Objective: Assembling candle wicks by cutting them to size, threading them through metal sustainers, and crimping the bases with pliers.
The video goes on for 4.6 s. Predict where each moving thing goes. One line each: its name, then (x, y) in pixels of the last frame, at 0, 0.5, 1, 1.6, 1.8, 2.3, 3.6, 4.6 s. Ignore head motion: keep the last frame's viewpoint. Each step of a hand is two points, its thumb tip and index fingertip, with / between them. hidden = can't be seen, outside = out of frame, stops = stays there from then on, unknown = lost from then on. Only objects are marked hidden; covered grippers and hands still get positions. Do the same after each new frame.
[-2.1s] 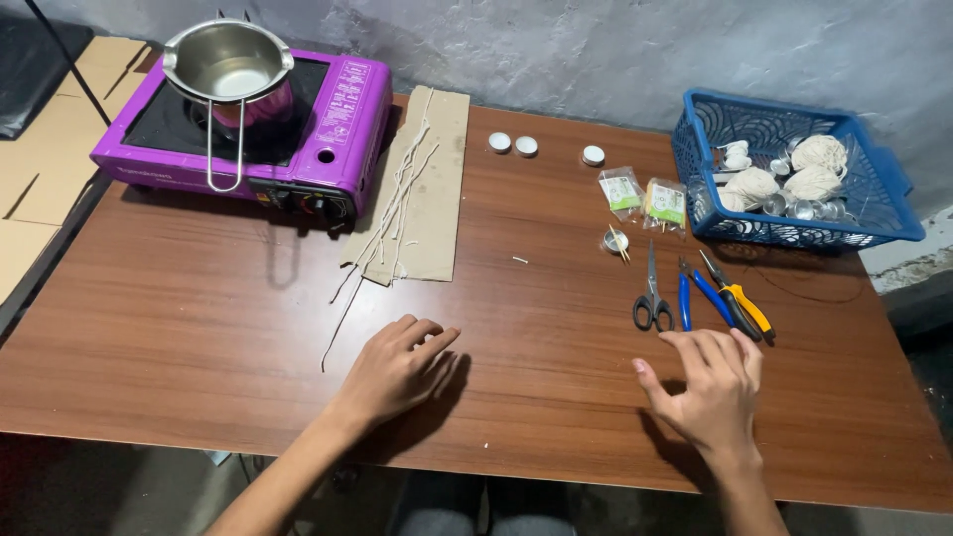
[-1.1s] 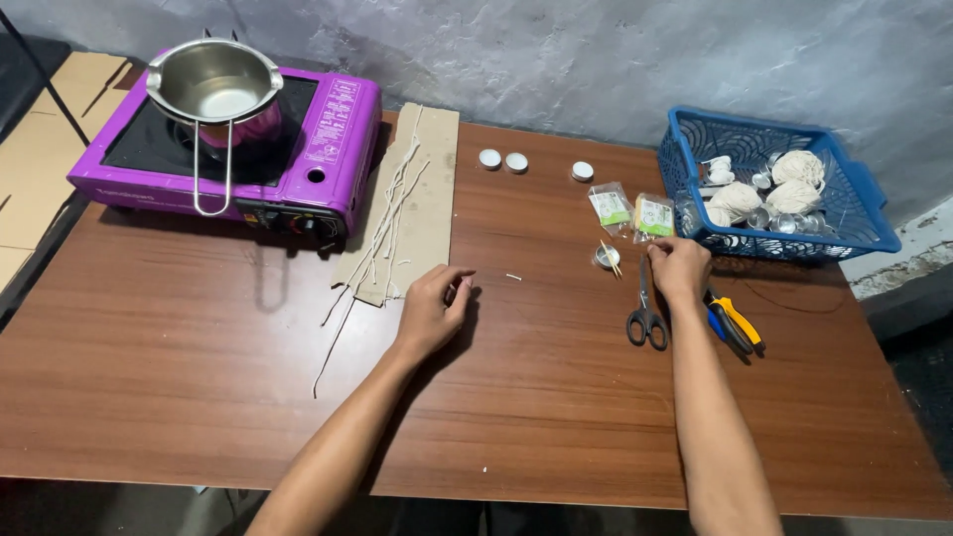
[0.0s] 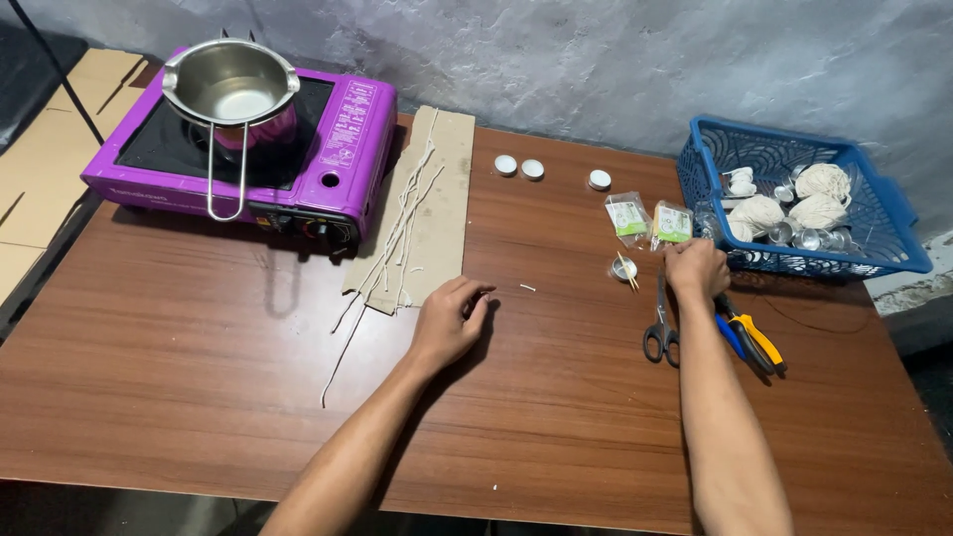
wooden toothpick: hidden hidden (637, 285) (592, 309) stops
right hand: (670, 250)/(671, 251) (671, 261)/(672, 260) (644, 291)/(647, 287) (686, 278)/(670, 267) (682, 272)/(666, 252) (677, 276)/(666, 249) (675, 248)/(676, 251) (618, 328)/(619, 323)

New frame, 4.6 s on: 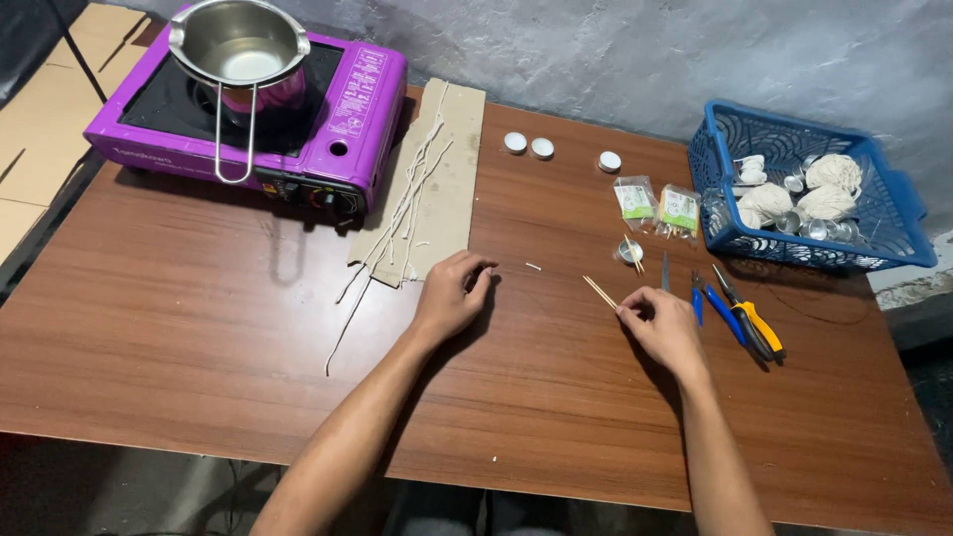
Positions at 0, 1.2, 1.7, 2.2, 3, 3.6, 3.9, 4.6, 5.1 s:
short white wick piece: (533, 266) (533, 266) (533, 266) (533, 266) (533, 266) (533, 266) (533, 266) (533, 266) (561, 269)
wooden toothpick: (599, 293) (587, 290) (556, 288) (560, 299) (552, 303) (552, 297) (549, 295) (533, 263) (540, 265)
wooden toothpick: (603, 292) (589, 287) (556, 286) (558, 297) (550, 303) (550, 297) (547, 295) (533, 263) (541, 268)
left hand: (488, 271)/(496, 266) (490, 271)/(498, 265) (532, 280)/(538, 270) (540, 306)/(544, 296) (540, 304)/(547, 295) (538, 300)/(542, 295) (537, 299)/(541, 295) (512, 271)/(518, 265) (524, 276)/(529, 274)
right hand: (624, 312)/(624, 307) (598, 299)/(605, 299) (569, 292)/(569, 287) (564, 301)/(565, 297) (560, 304)/(557, 299) (562, 296)/(557, 293) (560, 295)/(555, 292) (572, 274)/(567, 269) (553, 271)/(557, 268)

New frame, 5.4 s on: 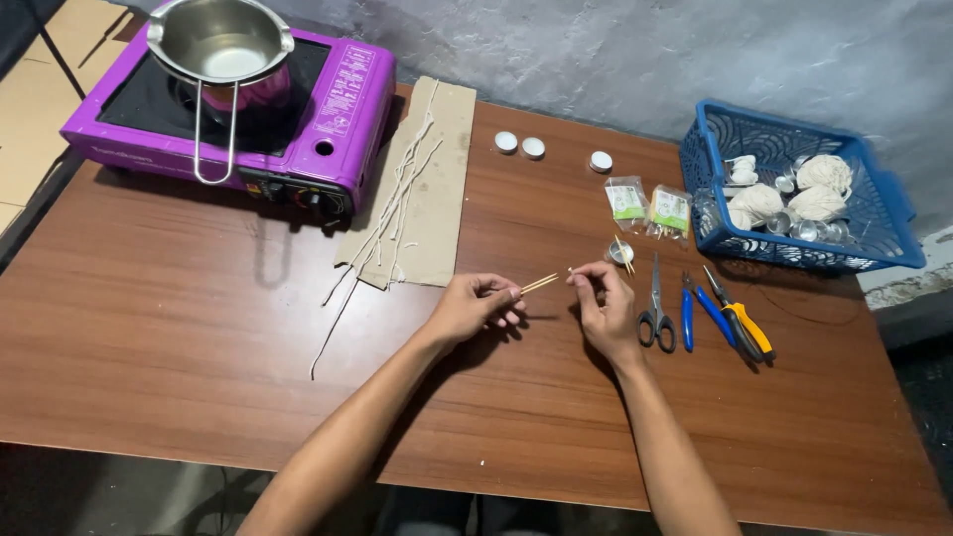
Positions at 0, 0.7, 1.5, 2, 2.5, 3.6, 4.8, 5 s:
right hand: (578, 276)/(575, 275) (564, 284)/(561, 283) (537, 299)/(536, 300) (537, 296)/(535, 296) (544, 296)/(537, 287) (551, 299)/(548, 292) (573, 274)/(567, 272) (565, 276)/(560, 272)

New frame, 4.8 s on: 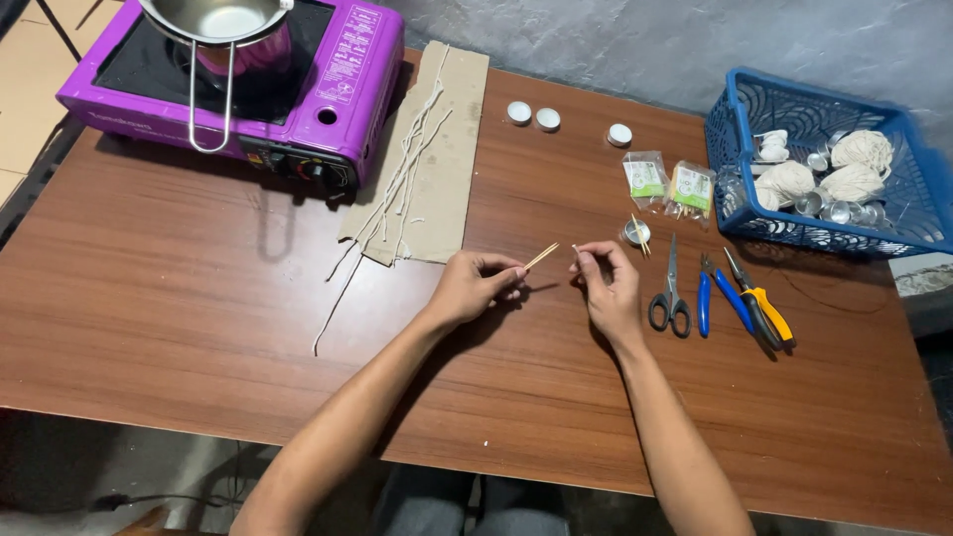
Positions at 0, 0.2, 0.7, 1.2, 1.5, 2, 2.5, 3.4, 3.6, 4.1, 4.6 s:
short white wick piece: (575, 249) (567, 256) (554, 265) (540, 275) (539, 275) (542, 288) stops
wooden toothpick: (539, 256) (545, 263) (544, 267) (541, 269) (542, 270) (536, 288) stops
wooden toothpick: (541, 258) (547, 266) (545, 270) (543, 272) (543, 273) (536, 291) stops
left hand: (525, 276)/(530, 271) (526, 282)/(531, 278) (526, 283)/(532, 281) (525, 285)/(532, 281) (523, 286)/(530, 282) (519, 292)/(527, 287) (525, 290)/(532, 283) (532, 292)/(533, 291) stops
right hand: (583, 254)/(576, 252) (575, 256)/(569, 252) (552, 270)/(549, 269) (543, 273)/(541, 270) (546, 279)/(556, 234) (544, 289)/(539, 284) stops

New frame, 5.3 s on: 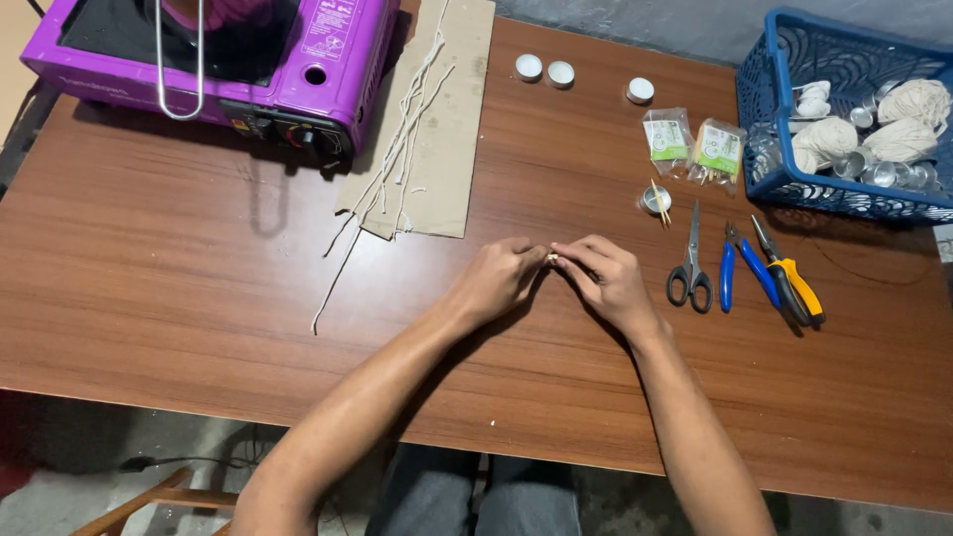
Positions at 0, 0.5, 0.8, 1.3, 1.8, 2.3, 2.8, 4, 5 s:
short white wick piece: (551, 258) (551, 257) (550, 256) (539, 246) (532, 241) (536, 240) (537, 241) (542, 258) (541, 267)
wooden toothpick: (551, 258) (551, 257) (550, 256) (549, 242) (542, 237) (546, 235) (545, 236) (542, 256) (541, 266)
wooden toothpick: (551, 259) (551, 258) (550, 258) (550, 245) (543, 240) (547, 238) (547, 239) (542, 259) (541, 267)
left hand: (539, 264)/(542, 268) (539, 264)/(542, 267) (540, 264)/(544, 268) (529, 255)/(532, 261) (526, 247)/(533, 252) (526, 248)/(535, 249) (530, 246)/(538, 251) (535, 257)/(544, 254) (534, 266)/(538, 282)
right hand: (555, 257)/(550, 251) (555, 257)/(549, 253) (555, 258)/(549, 255) (621, 231)/(619, 216) (544, 278)/(557, 255) (552, 260)/(552, 257) (550, 260)/(555, 240) (548, 260)/(541, 247) (545, 271)/(540, 259)

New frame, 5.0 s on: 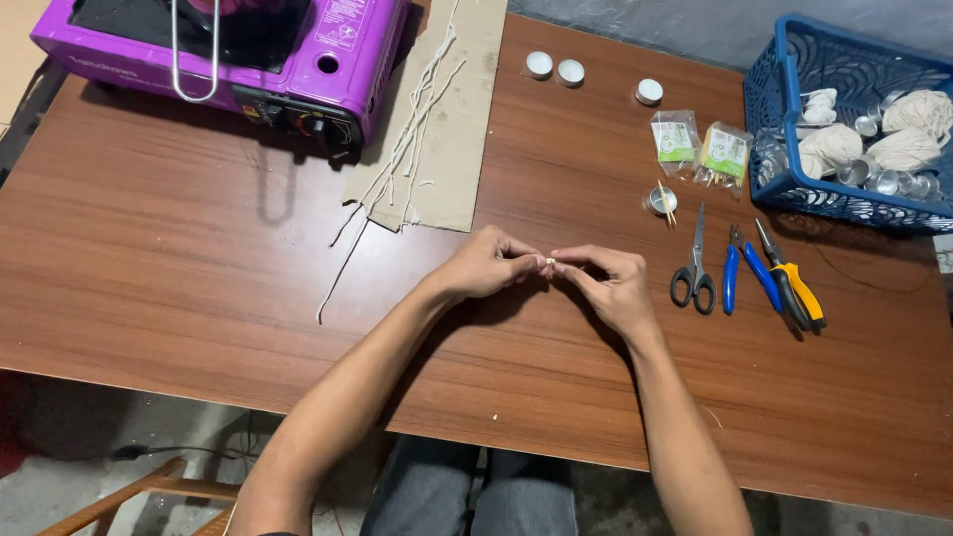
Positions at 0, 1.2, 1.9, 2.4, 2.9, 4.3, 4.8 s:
wooden toothpick: (549, 261) (556, 265) (567, 265) (573, 264) (559, 263) stops
wooden toothpick: (549, 262) (556, 266) (567, 268) (573, 266) (560, 266) stops
left hand: (542, 261)/(546, 277) (546, 269)/(561, 261) (551, 274)/(568, 265) (555, 272)/(569, 267) (548, 267)/(563, 264) (548, 273)/(562, 272) (542, 276)/(547, 271)
right hand: (553, 265)/(549, 253) (557, 271)/(554, 258) (559, 273)/(556, 259) (565, 270)/(565, 261) (562, 271)/(561, 257) (568, 274)/(560, 271) (570, 272)/(564, 268)

